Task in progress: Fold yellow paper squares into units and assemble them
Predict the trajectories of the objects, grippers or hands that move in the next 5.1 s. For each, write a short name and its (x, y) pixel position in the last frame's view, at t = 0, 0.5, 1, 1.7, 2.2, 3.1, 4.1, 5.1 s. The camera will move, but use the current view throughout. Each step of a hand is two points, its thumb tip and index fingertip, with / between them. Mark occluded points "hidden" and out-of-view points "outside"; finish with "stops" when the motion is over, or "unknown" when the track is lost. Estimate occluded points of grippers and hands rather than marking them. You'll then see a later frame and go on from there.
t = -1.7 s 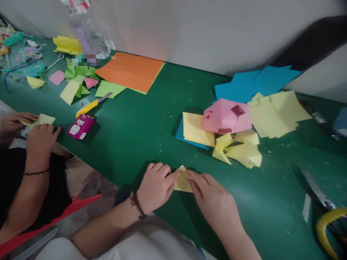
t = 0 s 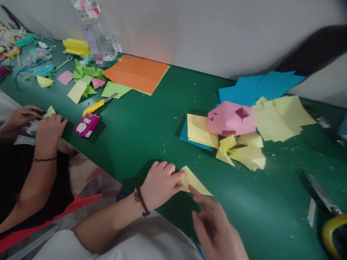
small yellow paper square: (190, 181) (191, 182) (190, 182) (190, 180) (187, 177) (185, 182) (195, 182) (198, 193)
left hand: (184, 186)/(184, 172) (185, 187)/(184, 172) (182, 184)/(185, 172) (173, 175)/(183, 173) (175, 170)/(182, 171) (172, 168)/(183, 172) (188, 184)/(180, 183) (187, 190)/(198, 191)
right hand: (197, 208)/(195, 193) (191, 215)/(191, 203) (227, 212)/(228, 210) (179, 186)/(179, 195) (174, 182)/(175, 188) (204, 193)/(209, 186) (206, 198)/(204, 207) (209, 207)/(204, 201)

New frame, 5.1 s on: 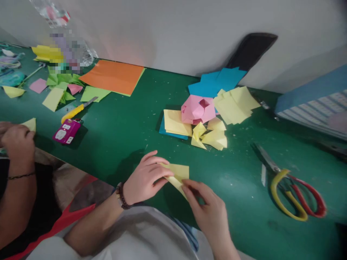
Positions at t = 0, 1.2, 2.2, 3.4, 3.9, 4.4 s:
small yellow paper square: (177, 176) (171, 174) stops
left hand: (166, 176)/(175, 174) (161, 173)/(164, 166) (161, 178)/(164, 176) (161, 175)/(165, 173) (162, 175)/(166, 175) (161, 176)/(166, 175)
right hand: (187, 187)/(183, 183) (182, 177)/(183, 177) (181, 172)/(180, 165) (182, 171)/(181, 166) (182, 171)/(180, 165) (189, 184)/(189, 175)

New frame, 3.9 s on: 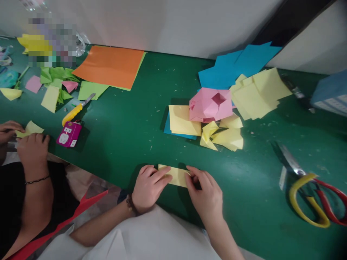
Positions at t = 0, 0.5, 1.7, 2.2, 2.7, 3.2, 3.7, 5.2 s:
small yellow paper square: (176, 176) (177, 177) (175, 179) (176, 177) (174, 178) (176, 178) (184, 181) (178, 186)
left hand: (168, 179)/(172, 178) (167, 180)/(172, 178) (162, 179)/(174, 169) (156, 179)/(170, 163) (160, 177)/(170, 164) (160, 178)/(172, 170) (164, 176)/(187, 172) (161, 186)/(164, 185)
right hand: (189, 174)/(187, 168) (197, 191)/(197, 181) (188, 194)/(188, 195) (162, 181)/(163, 187) (177, 203)/(174, 190) (202, 207)/(200, 195) (196, 191)/(196, 185) (192, 198)/(188, 193)

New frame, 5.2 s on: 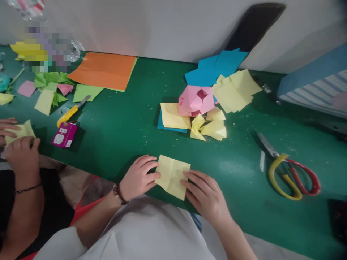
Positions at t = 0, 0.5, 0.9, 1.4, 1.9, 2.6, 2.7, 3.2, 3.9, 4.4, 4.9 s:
small yellow paper square: (173, 176) (175, 168) (173, 167) (173, 167) (173, 166) (176, 167) stops
left hand: (157, 177)/(160, 177) (164, 167)/(163, 169) (162, 166)/(171, 163) (162, 165)/(170, 162) (161, 165)/(169, 161) (164, 170)/(167, 162) (164, 170)/(167, 162) (165, 170)/(167, 162) (162, 169)/(167, 163) (157, 169)/(167, 163) (161, 168)/(167, 163)
right hand: (187, 185)/(182, 182) (186, 173)/(186, 166) (184, 166)/(182, 164) (185, 165)/(181, 164) (185, 165)/(181, 163) (189, 172)/(187, 165) (186, 182)/(185, 172) (168, 199)/(168, 186) (192, 184)/(194, 183) (166, 173)/(167, 179) (165, 193)/(162, 185)

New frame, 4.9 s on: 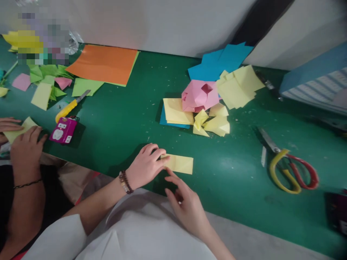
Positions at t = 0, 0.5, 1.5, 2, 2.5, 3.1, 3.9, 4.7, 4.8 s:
small yellow paper square: (178, 164) (178, 163) (185, 152) (184, 160) (181, 162) (180, 161) (181, 152) stops
left hand: (164, 164)/(169, 159) (162, 164)/(170, 159) (171, 158)/(182, 159) (172, 161)/(180, 163) (171, 154)/(176, 157) (171, 167)/(172, 168) (167, 162)/(179, 161) (168, 166)/(176, 164) (172, 165)/(175, 164)
right hand: (169, 188)/(165, 180) (192, 193)/(191, 179) (192, 175)/(195, 173) (193, 161)/(193, 155) (190, 164)/(192, 162) (186, 174)/(181, 171) (184, 164)/(184, 164) stops

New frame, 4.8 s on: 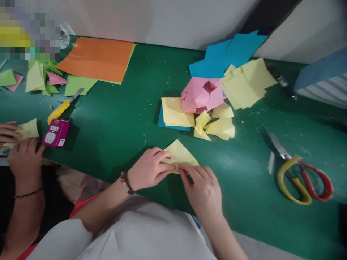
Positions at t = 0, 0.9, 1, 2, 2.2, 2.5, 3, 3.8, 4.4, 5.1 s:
small yellow paper square: (179, 156) (182, 159) (182, 159) (182, 159) (182, 159) (181, 160) (181, 160) (175, 167) (177, 167) (174, 164)
left hand: (170, 171)/(173, 169) (171, 162)/(175, 166) (171, 162)/(175, 166) (168, 166)/(175, 166) (168, 165)/(175, 167) (167, 162)/(176, 166) (168, 162)/(174, 166) (166, 188)/(172, 178) (161, 194)/(168, 181) (162, 198)/(172, 184)
right hand: (182, 169)/(181, 168) (174, 181)/(171, 172) (173, 181)/(170, 172) (188, 192)/(181, 184) (198, 189)/(193, 183) (183, 172)/(182, 176) (176, 176)/(172, 177) (189, 189)/(178, 185) (181, 187)/(175, 185) (177, 172)/(176, 171)

